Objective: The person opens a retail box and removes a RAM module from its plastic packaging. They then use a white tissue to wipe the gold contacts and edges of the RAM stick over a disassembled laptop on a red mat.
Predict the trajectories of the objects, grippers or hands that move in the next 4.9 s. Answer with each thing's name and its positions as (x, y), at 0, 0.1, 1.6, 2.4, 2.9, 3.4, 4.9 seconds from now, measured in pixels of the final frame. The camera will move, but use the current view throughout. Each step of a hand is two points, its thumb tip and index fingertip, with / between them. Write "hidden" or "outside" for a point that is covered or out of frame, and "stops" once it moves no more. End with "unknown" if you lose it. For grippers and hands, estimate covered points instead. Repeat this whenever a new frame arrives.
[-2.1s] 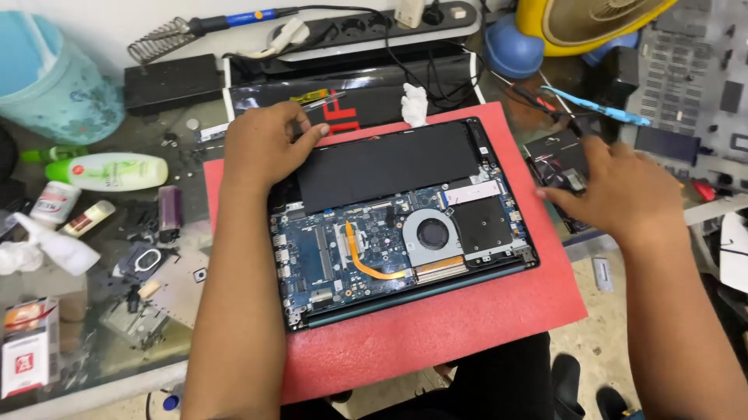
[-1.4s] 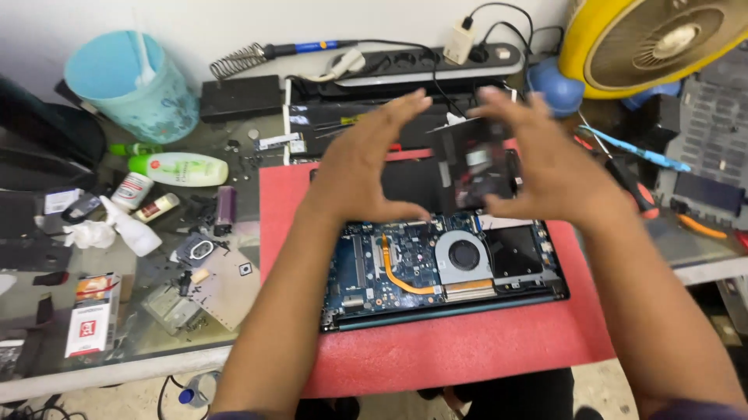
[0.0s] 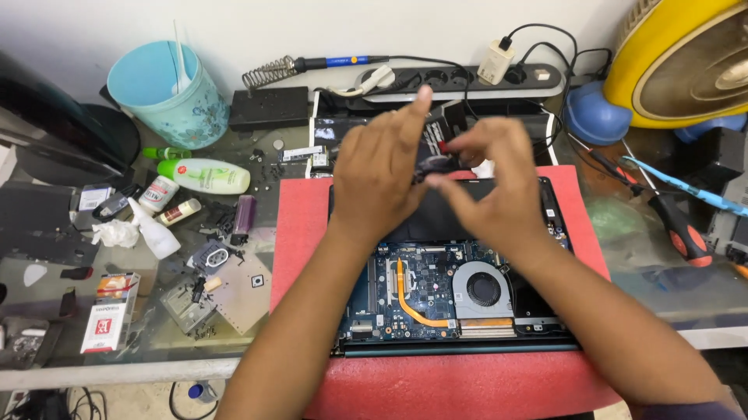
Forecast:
black cardboard retail box: (437, 140) (439, 140) (441, 182) (446, 168) (440, 168) (408, 152) (531, 164)
clear plastic tray with RAM module: hidden hidden (405, 188) hidden hidden (475, 142) (444, 208)
clear plastic lid: hidden hidden hidden hidden hidden (482, 140) (444, 208)
left hand: (452, 168)/(426, 94) (432, 149)/(425, 93) (438, 236)/(422, 107) (438, 199)/(448, 141) (439, 195)/(434, 151) (419, 186)/(405, 125) (454, 245)/(437, 116)
right hand: (427, 172)/(449, 146) (439, 166)/(457, 141) (476, 189)/(469, 191) (467, 175)/(461, 166) (460, 176)/(452, 163) (512, 146)/(519, 147) (536, 176)/(545, 109)

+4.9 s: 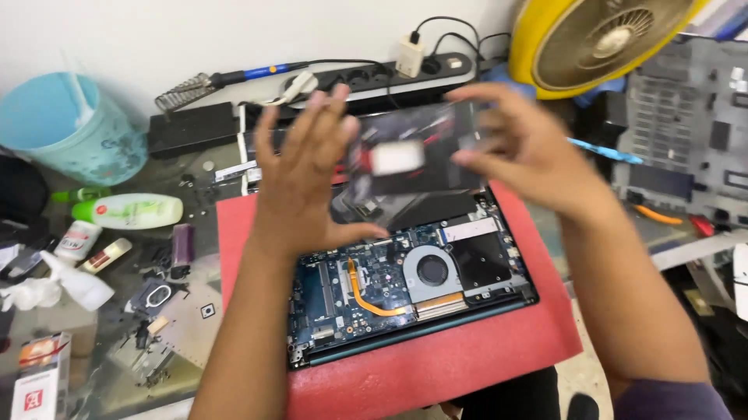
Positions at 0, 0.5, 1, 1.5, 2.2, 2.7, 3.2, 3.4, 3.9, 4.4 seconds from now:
black cardboard retail box: (418, 152) (580, 192) (558, 215) (527, 214) stops
clear plastic tray with RAM module: (376, 203) (388, 197) (391, 197) (391, 197) (392, 155) (379, 155) (360, 162) (353, 153) (329, 139) (333, 140)
clear plastic lid: (376, 203) (389, 199) (389, 199) (388, 199) (388, 157) (373, 158) (354, 165) (347, 156) (326, 141) (360, 109)
left hand: (393, 237)/(351, 118) (385, 238)/(369, 135) (382, 256)/(374, 154) (365, 232)/(366, 155) (345, 164)/(320, 117) (330, 150)/(326, 116) (335, 154)/(310, 112) (332, 152)/(303, 110) (326, 152)/(288, 117) (302, 142)/(277, 119)
right hand: (455, 160)/(451, 98) (601, 216)/(638, 185) (554, 218)/(582, 191) (407, 210)/(376, 170) (403, 189)/(376, 127) (368, 199)/(336, 124) (366, 206)/(326, 138) (339, 184)/(319, 132) (333, 161)/(332, 158) (385, 91)/(392, 92)

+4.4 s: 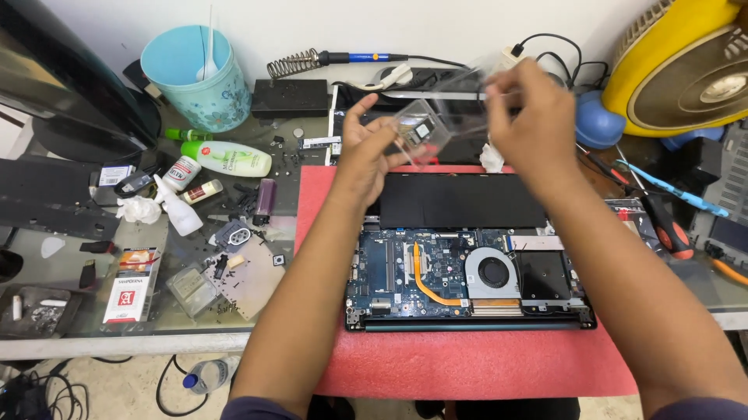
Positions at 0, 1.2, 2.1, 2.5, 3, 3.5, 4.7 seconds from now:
clear plastic tray with RAM module: (418, 129) (383, 120) (438, 132) (439, 139) stops
clear plastic lid: (463, 103) (443, 142) stops
blue memory stick with white label: (320, 142) (320, 142) (320, 142) (315, 143) (310, 144) (304, 144) (286, 87)
left hand: (399, 123)/(376, 100) (357, 119)/(338, 91) (351, 111)/(332, 89) (339, 125)/(326, 90) (260, 112)/(243, 87) (233, 118)/(234, 112) (291, 100)/(268, 81)
right hand: (492, 90)/(501, 92) (471, 129)/(479, 117) (445, 163)/(448, 126) (446, 167)/(446, 137) (434, 147)/(437, 123) (320, 143)/(321, 135) (346, 151)/(323, 139)

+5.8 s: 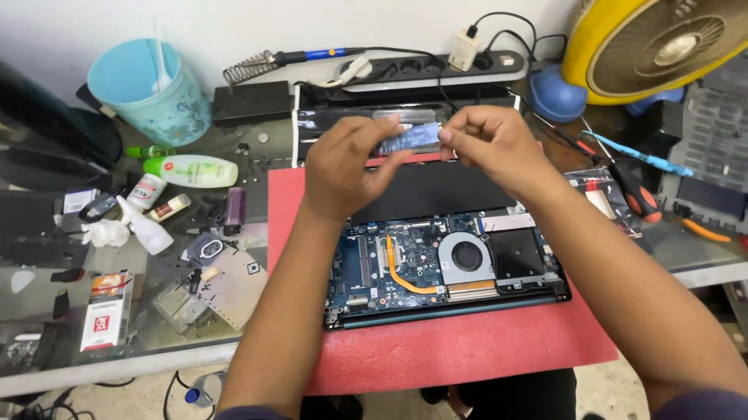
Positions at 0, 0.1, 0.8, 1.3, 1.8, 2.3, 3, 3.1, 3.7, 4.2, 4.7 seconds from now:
blue memory stick with white label: (409, 139) (422, 143) (397, 141) (391, 145) (392, 146) (404, 154) (389, 152) (389, 150) (411, 134) (417, 148) (418, 148)
crumpled white tissue: (461, 141) (461, 141) (461, 141) (462, 133) (455, 131) (451, 130) (462, 128) (468, 119) (446, 133) (448, 155) (446, 164)
left hand: (411, 148)/(398, 122) (424, 160)/(410, 116) (394, 143)/(378, 99) (401, 152)/(387, 97) (399, 158)/(391, 112) (401, 167)/(398, 122) (388, 160)/(386, 115) (388, 159)/(384, 112) (410, 145)/(401, 96) (425, 159)/(422, 111) (426, 158)/(422, 106)
right hand: (438, 130)/(439, 141) (443, 140)/(445, 145) (545, 155)/(541, 153) (466, 140)/(471, 133) (465, 138)/(466, 125) (463, 155)/(451, 103) (474, 129)/(471, 123) (476, 120)/(477, 108) (452, 131)/(444, 121) (441, 155)/(438, 145) (444, 160)/(439, 150)

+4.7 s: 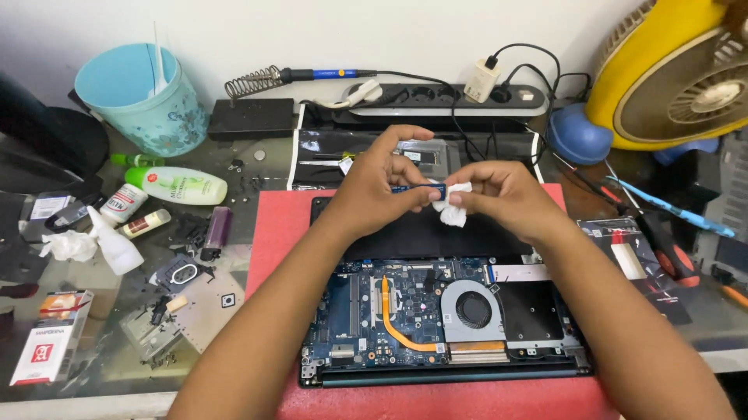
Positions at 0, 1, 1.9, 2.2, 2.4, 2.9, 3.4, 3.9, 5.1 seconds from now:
crumpled white tissue: (453, 204) (459, 208) (463, 196) (458, 202) (464, 198) (460, 202) (453, 177) (458, 170) (452, 168)
left hand: (430, 197)/(431, 139) (433, 200)/(420, 152) (437, 185)/(432, 200) (436, 181)/(430, 202) (434, 184)/(427, 204) (434, 184)/(430, 202) (430, 182)/(431, 185) (441, 201)/(432, 177) (442, 203)/(448, 156)
right hand: (451, 200)/(446, 188) (442, 202)/(441, 193) (453, 186)/(452, 183) (453, 193)/(450, 191) (455, 188)/(453, 186) (454, 191)/(452, 191) (454, 186)/(450, 184) (462, 183)/(456, 179) (462, 187)/(453, 185)

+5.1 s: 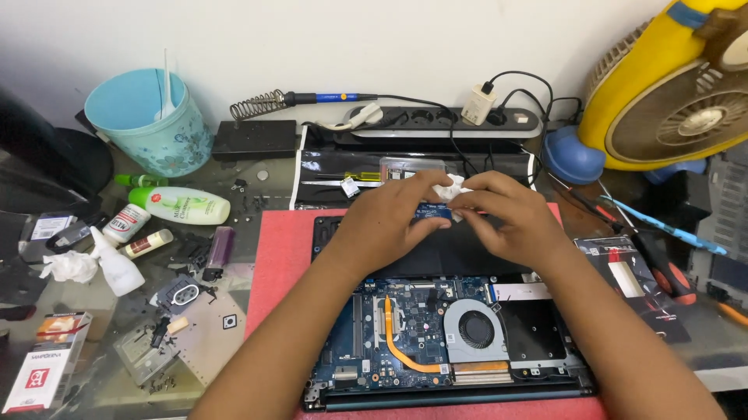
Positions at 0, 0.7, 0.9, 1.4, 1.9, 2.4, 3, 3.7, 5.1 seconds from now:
blue memory stick with white label: (430, 213) (429, 214) (428, 214) (426, 214) (428, 218) (428, 211) (419, 201) (427, 217) (427, 216)
left hand: (442, 223)/(447, 178) (446, 225)/(444, 212) (445, 222)/(445, 210) (445, 223)/(446, 211) (447, 224)/(447, 214) (443, 222)/(446, 195) (436, 209)/(437, 187) (447, 223)/(442, 200) (440, 222)/(435, 202)

